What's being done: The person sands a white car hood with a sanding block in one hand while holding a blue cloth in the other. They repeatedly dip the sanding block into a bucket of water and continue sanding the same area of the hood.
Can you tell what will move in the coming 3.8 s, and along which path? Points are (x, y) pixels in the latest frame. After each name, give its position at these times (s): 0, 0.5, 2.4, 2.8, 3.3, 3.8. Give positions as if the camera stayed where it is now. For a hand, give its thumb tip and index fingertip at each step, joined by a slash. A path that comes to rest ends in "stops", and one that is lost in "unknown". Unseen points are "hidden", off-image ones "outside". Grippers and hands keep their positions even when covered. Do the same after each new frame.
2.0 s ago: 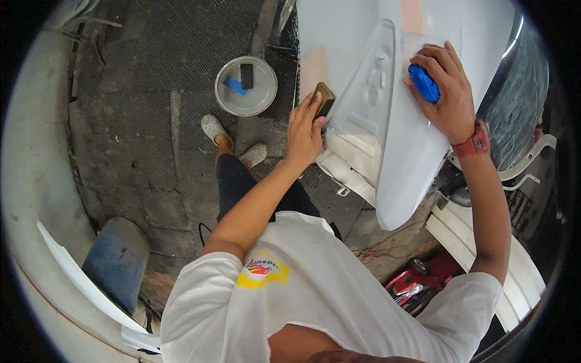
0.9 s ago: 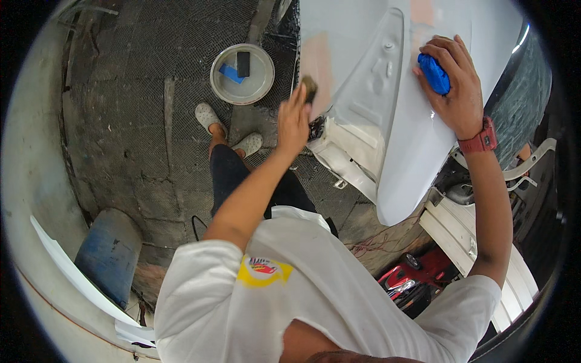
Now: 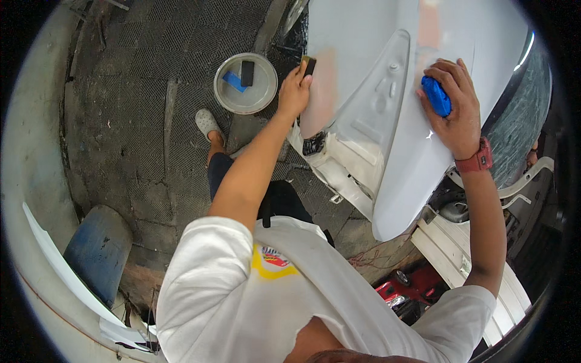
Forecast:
sanding block wrapped in sandpaper: (308, 68) (319, 63) (311, 107) (308, 118) (323, 90) (329, 59)
left hand: (309, 83)/(303, 64) (320, 77)/(316, 57) (312, 117)/(307, 100) (310, 122)/(305, 104) (323, 104)/(320, 84) (329, 78)/(326, 56)

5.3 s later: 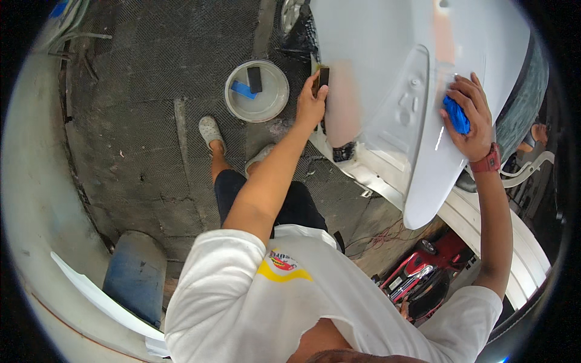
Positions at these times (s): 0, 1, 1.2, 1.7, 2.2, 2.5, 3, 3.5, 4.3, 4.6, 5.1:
sanding block wrapped in sandpaper: (321, 80) (230, 162) (231, 161) (227, 157) (283, 72) (344, 98) (354, 117) (360, 117) (338, 131) (322, 93) (327, 142)
blue cloth: (457, 115) (268, 98) (262, 105) (251, 105) (298, 107) (393, 116) (449, 124) (447, 129) (450, 130) (447, 123) (452, 127)
left hand: (325, 87)/(316, 73) (221, 152)/(230, 154) (223, 152)/(230, 156) (221, 147)/(225, 150) (286, 78)/(277, 66) (351, 101)/(338, 81) (358, 130)/(351, 105) (359, 123)/(357, 100) (341, 137)/(336, 116) (329, 110)/(321, 91) (330, 144)/(322, 126)
right hand: (449, 110)/(450, 93) (260, 104)/(271, 96) (258, 114)/(264, 105) (256, 94)/(254, 94) (303, 95)/(310, 78) (384, 114)/(393, 103) (438, 131)/(439, 116) (438, 136)/(438, 122) (441, 137)/(439, 122) (440, 131)/(438, 117) (445, 132)/(442, 117)

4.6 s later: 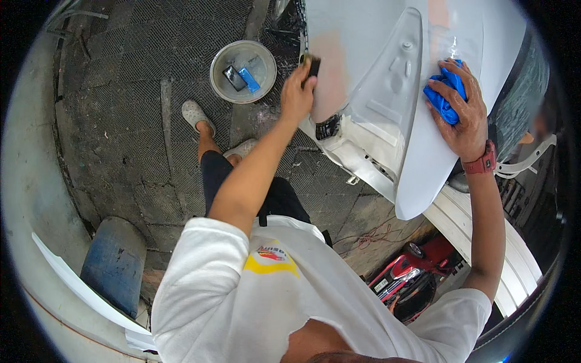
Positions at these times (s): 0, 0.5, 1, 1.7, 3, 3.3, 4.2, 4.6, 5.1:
sanding block wrapped in sandpaper: (310, 68) (312, 121) (320, 111) (322, 52) (340, 50) (330, 40) (320, 41) (314, 45) (315, 60)
left hand: (316, 86)/(310, 66) (316, 124)/(309, 104) (322, 119)/(315, 97) (328, 72)/(323, 51) (345, 71)/(336, 47) (340, 61)/(329, 40) (325, 57)/(316, 39) (320, 59)/(313, 42) (317, 77)/(311, 57)

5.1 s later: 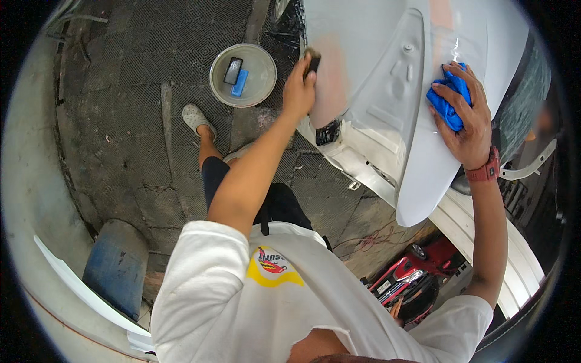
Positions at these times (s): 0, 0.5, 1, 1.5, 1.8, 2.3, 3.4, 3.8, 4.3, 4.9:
sanding block wrapped in sandpaper: (311, 63) (313, 107) (319, 121) (337, 96) (341, 83) (348, 82) (328, 54) (316, 47) (318, 52) (341, 90)
blue cloth: (450, 98) (453, 103) (454, 103) (452, 105) (449, 97) (427, 93) (460, 99) (463, 100) (462, 101) (463, 106)
left hand: (314, 80)/(307, 60) (312, 117)/(307, 96) (320, 128)/(315, 105) (334, 106)/(333, 80) (339, 97)/(337, 72) (350, 91)/(340, 65) (335, 74)/(327, 50) (323, 58)/(312, 44) (326, 68)/(317, 50) (338, 99)/(336, 76)
right hand: (443, 109)/(440, 87) (444, 109)/(442, 88) (446, 110)/(444, 89) (440, 110)/(446, 99) (434, 99)/(444, 91) (423, 99)/(423, 83) (449, 97)/(454, 85) (449, 96)/(454, 85) (449, 97)/(455, 85) (451, 101)/(456, 89)

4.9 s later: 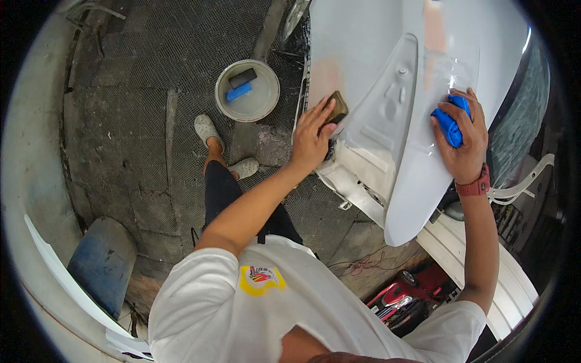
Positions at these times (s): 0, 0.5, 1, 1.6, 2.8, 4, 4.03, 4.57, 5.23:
sanding block wrapped in sandpaper: (335, 108) (334, 96) (320, 82) (310, 71) (303, 101) (335, 109) (332, 112) (330, 125) (330, 61)
blue cloth: (451, 122) (451, 120) (452, 118) (450, 115) (452, 114) (451, 114) (451, 114) (453, 119) (444, 105)
left hand: (332, 117)/(331, 95) (329, 106)/(326, 83) (319, 91)/(316, 74) (317, 82)/(310, 67) (309, 112)/(301, 96) (331, 134)/(333, 111) (331, 135)/(333, 111) (330, 134)/(333, 112) (335, 75)/(329, 52)
right hand: (440, 117)/(445, 105) (439, 115)/(445, 102) (441, 113)/(446, 100) (439, 113)/(444, 99) (440, 109)/(446, 94) (439, 110)/(445, 96) (438, 110)/(444, 95) (442, 111)/(447, 97) (435, 102)/(435, 94)

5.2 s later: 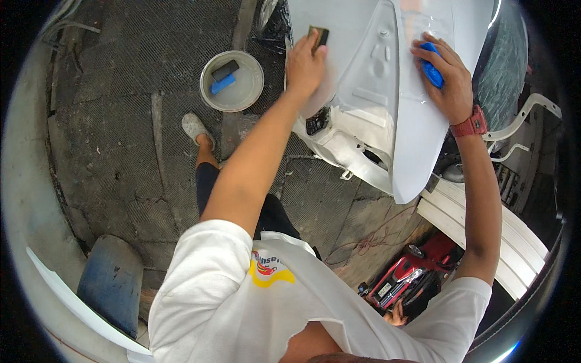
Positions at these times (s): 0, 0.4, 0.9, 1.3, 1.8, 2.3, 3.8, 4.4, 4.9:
sanding block wrapped in sandpaper: (318, 39) (327, 55) (330, 67) (323, 51) (327, 80) (315, 87) (313, 43) (324, 51) (318, 75)
blue cloth: (431, 64) (356, 73) (443, 77) stops
left hand: (324, 52)/(316, 31) (337, 71)/(326, 48) (338, 81)/(325, 60) (333, 62)/(319, 46) (326, 96)/(322, 71) (318, 101)/(311, 78) (313, 60)/(312, 36) (321, 70)/(319, 45) (315, 90)/(313, 67)
right hand: (422, 63)/(421, 55) (351, 74)/(358, 69) (426, 73)/(433, 63) (428, 72)/(432, 61) stops

